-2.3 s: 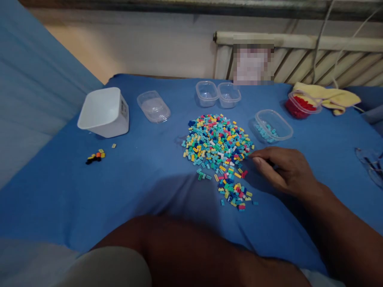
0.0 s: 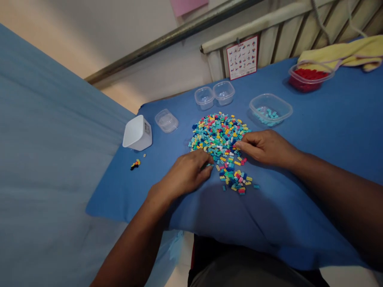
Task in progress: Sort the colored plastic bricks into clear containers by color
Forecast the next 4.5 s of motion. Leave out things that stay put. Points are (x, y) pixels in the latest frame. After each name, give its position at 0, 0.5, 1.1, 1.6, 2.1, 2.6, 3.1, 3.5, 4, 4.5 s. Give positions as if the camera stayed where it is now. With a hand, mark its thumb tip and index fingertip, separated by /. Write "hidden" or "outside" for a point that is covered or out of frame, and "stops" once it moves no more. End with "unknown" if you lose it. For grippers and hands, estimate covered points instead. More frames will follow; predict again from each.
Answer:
left hand: (210, 168)/(214, 166) (257, 106)/(260, 104) (219, 141)/(221, 143) (222, 163)/(224, 165) (220, 164)/(218, 168) (234, 127)/(233, 128) (232, 131)/(233, 132) (220, 155)/(223, 155) (217, 158)/(222, 158) (221, 160)/(226, 159)
right hand: (236, 145)/(251, 154) (234, 143)/(246, 152) (234, 144)/(247, 153) (234, 145)/(248, 154) (234, 145)/(246, 153) stops

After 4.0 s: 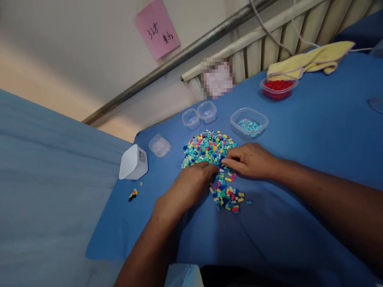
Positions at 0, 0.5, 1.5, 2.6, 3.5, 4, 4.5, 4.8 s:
left hand: (211, 177)/(217, 176) (215, 179)/(221, 176) (214, 181)/(218, 180) (214, 181)/(218, 183) (230, 118)/(236, 112) (196, 181)/(197, 179) (202, 189)/(201, 181) (204, 191)/(204, 182)

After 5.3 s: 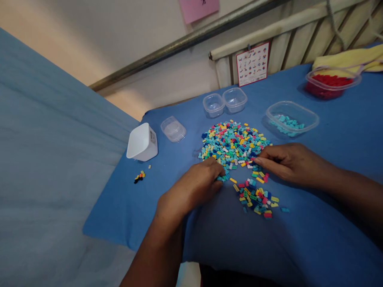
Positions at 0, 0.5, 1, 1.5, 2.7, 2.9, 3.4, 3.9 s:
small bunch of light blue bricks: (222, 179) (226, 181) (221, 180) hidden hidden (232, 198) hidden hidden
left hand: (220, 184)/(222, 181) (220, 182)/(225, 185) (218, 182)/(223, 184) (233, 193)/(236, 199) (234, 199)/(240, 199) (232, 199)/(239, 197) (263, 144)/(244, 140) (286, 102)/(285, 101)
right hand: (254, 163)/(266, 171) (254, 163)/(268, 171) (254, 162)/(269, 170) (253, 160)/(266, 168) (253, 158)/(264, 166) (254, 159)/(264, 167) (251, 158)/(257, 164) (249, 157)/(258, 163)

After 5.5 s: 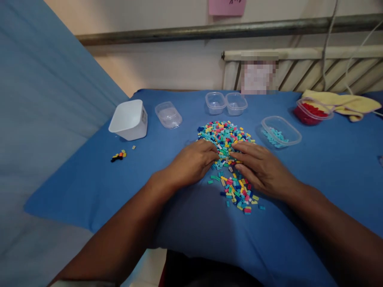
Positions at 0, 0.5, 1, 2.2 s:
left hand: (217, 160)/(219, 162) (217, 165)/(219, 167) (211, 165)/(212, 169) unknown
right hand: (237, 169)/(226, 159) (239, 183)/(223, 170) (235, 191)/(223, 178) (246, 187)/(240, 185)

